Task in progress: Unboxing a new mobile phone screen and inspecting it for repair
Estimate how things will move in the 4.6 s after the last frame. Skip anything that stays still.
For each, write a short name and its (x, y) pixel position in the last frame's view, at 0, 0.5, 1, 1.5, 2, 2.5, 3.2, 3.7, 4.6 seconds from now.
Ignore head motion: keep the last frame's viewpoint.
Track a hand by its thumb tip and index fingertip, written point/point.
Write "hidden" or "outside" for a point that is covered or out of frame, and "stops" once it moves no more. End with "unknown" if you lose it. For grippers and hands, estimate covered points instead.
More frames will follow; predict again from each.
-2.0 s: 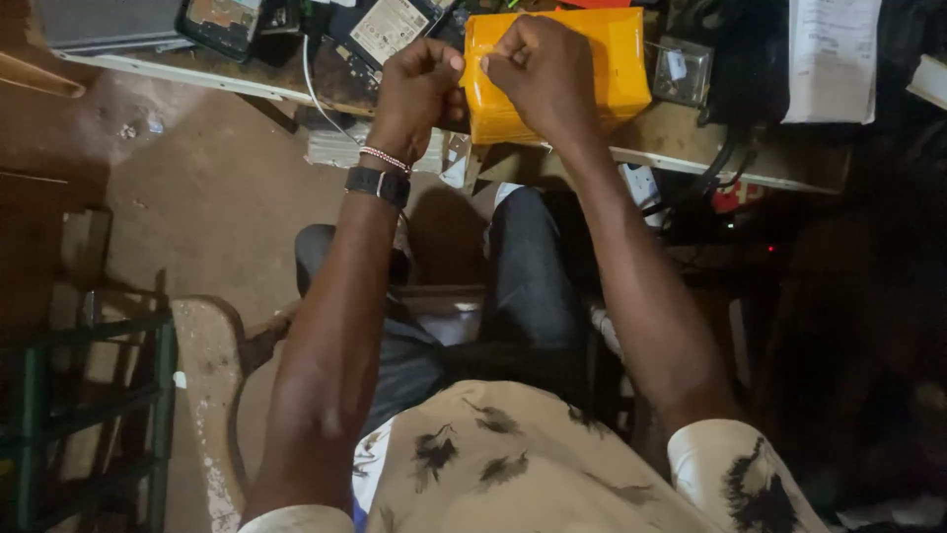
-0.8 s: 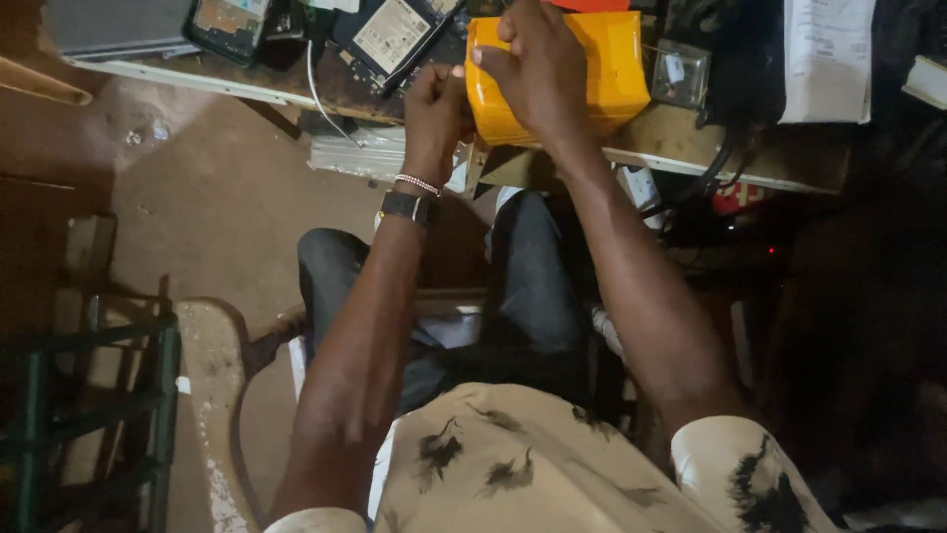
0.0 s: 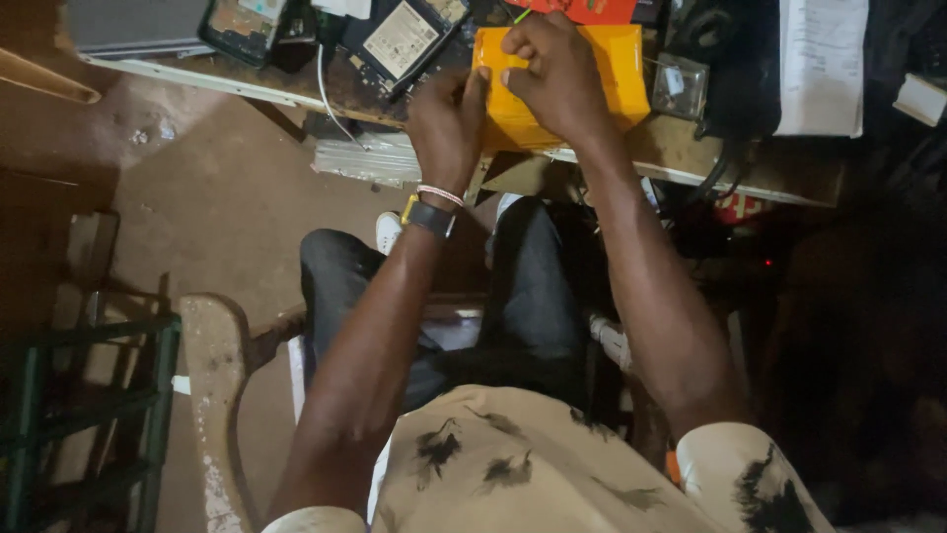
yellow taped box: (562, 84) (561, 84) (562, 84) (560, 89) (462, 160) (298, 271) (271, 347) (211, 395) outside
left hand: (483, 71)/(482, 79) (490, 70)/(483, 103) (503, 71)/(480, 84) (502, 77)/(484, 83) (328, 154)/(308, 174) (178, 282)/(188, 294) (70, 474)/(93, 347) outside outside
right hand: (506, 69)/(507, 51) (540, 30)/(526, 32) (530, 36)/(520, 38) (645, 52)/(645, 58) (581, 102)/(565, 122) (381, 209)/(348, 217) (358, 255)/(323, 209) (284, 266)/(253, 211) outside

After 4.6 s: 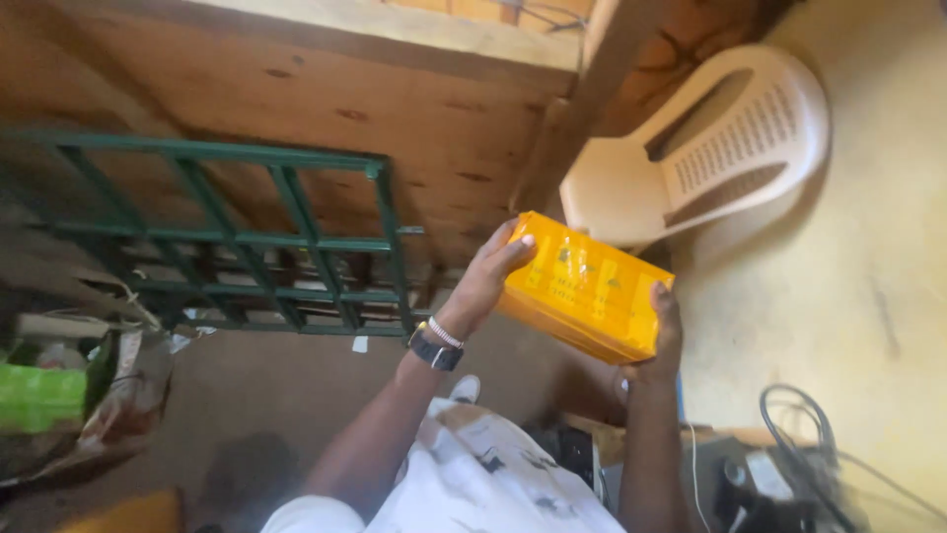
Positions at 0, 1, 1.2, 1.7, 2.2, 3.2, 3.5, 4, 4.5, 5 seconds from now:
yellow taped box: (584, 289) (422, 282) (360, 304) (39, 432) outside outside outside hidden outside hidden
left hand: (541, 245)/(544, 220) (366, 302)/(348, 277) (297, 327)/(289, 303) outside outside outside outside unknown
right hand: (657, 285)/(643, 268) (453, 227)/(435, 225) (377, 244)/(362, 247) (22, 325)/(24, 375) outside outside outside outside outside outside

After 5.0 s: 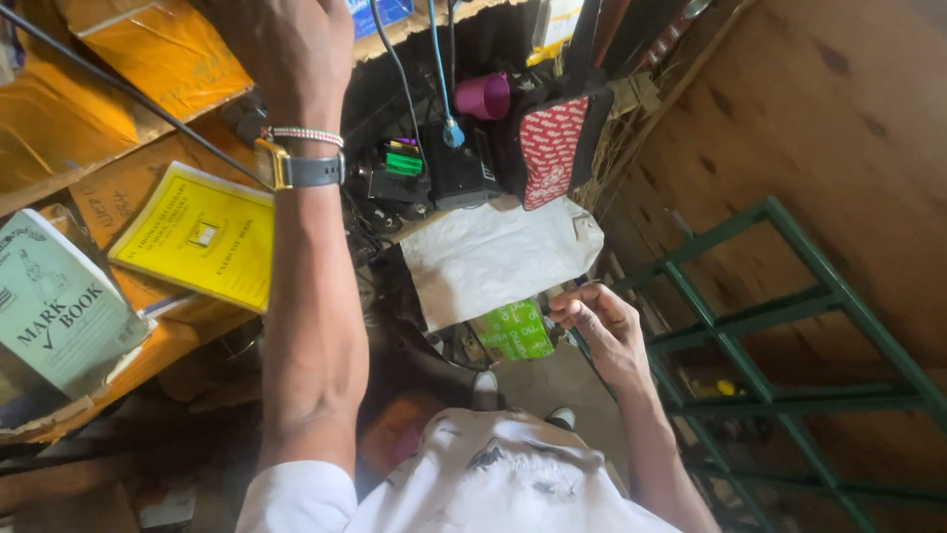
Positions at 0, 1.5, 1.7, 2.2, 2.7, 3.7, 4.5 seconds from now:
right hand: (567, 303)/(554, 302) outside outside outside outside outside outside

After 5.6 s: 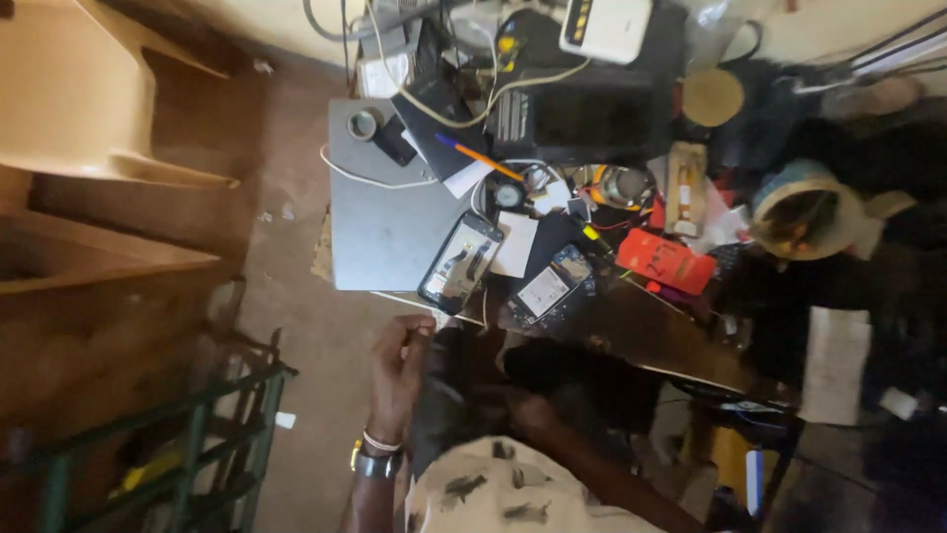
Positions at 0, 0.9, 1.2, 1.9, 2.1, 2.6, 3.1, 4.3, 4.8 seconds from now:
left hand: (421, 333)/(436, 326) (488, 506)/(495, 500) (464, 517)/(472, 514) (501, 445)/(509, 441) (505, 439)/(511, 433) (507, 487)/(513, 480) (521, 497)/(526, 490) (505, 505)/(511, 495) (506, 505)/(511, 493)
right hand: (502, 401)/(483, 397) (573, 421)/(572, 416) (554, 430)/(554, 425) (616, 316)/(612, 326) (616, 314)/(610, 323) (631, 374)/(630, 371) (720, 385)/(721, 383) (817, 411)/(796, 408) (851, 406)/(824, 396)

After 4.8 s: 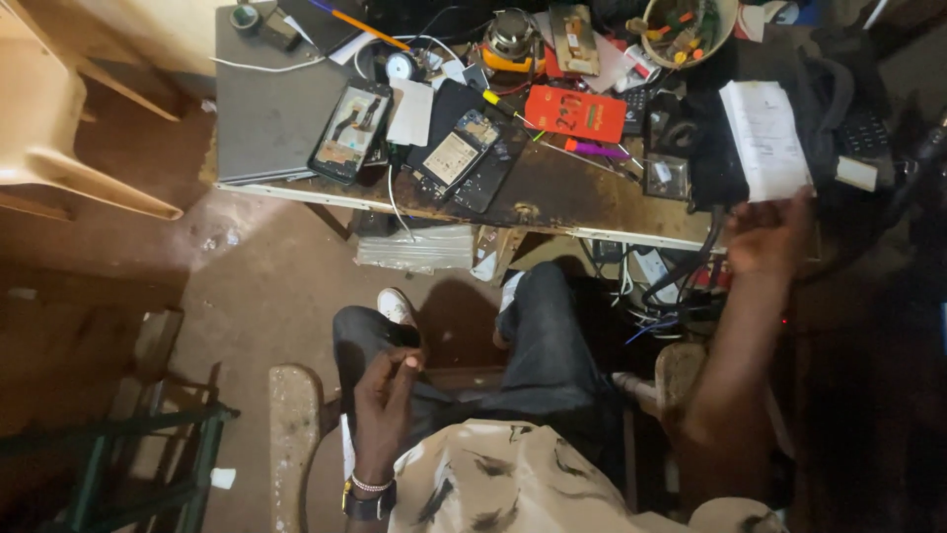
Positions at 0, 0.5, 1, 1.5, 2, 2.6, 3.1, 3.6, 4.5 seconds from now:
folded white paper receipt: (767, 141) (767, 142) (477, 264) (414, 322) (430, 333) (452, 351) (512, 328) (509, 365) (541, 337)
left hand: (413, 358)/(425, 355) (415, 360)/(427, 357) (430, 341)/(434, 304) (396, 330)/(402, 307) (388, 334)/(424, 298) (396, 339)/(436, 305) (454, 360)/(455, 321) (469, 364)/(475, 327) (469, 369)/(483, 334)
right hand: (805, 188)/(776, 195) (783, 188)/(783, 179) (538, 299)/(539, 291) (477, 323)/(476, 310) (454, 343)/(457, 316) (468, 339)/(474, 313) (517, 312)/(502, 292) (496, 349)/(503, 328) (485, 316)/(480, 308)

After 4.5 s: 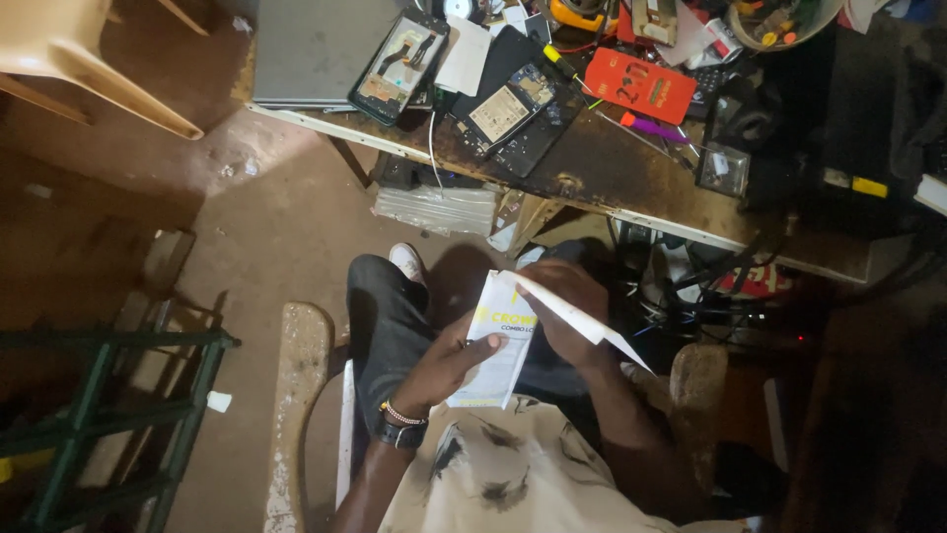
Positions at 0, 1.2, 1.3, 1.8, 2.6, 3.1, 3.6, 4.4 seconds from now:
folded white paper receipt: (577, 318) (568, 210) (576, 205) (562, 204) (523, 250) (496, 282) (505, 300) (493, 290)
white Crown screen package: (494, 341) (503, 341) (507, 340) (514, 337) (503, 333) (492, 331) (496, 334) (492, 346)
left hand: (494, 339)/(511, 306) (513, 350)/(522, 328) (515, 352)/(521, 330) (511, 363)/(519, 330) (502, 347)/(509, 321) (500, 332)/(498, 324) (497, 341)/(500, 329) (500, 347)/(501, 337)
right hand: (521, 288)/(517, 279) (534, 276)/(534, 272) (537, 277)/(537, 275) (537, 278)/(541, 275) (553, 304)/(545, 289) (526, 328)/(520, 329) (535, 307)/(519, 297) (530, 313)/(534, 311)

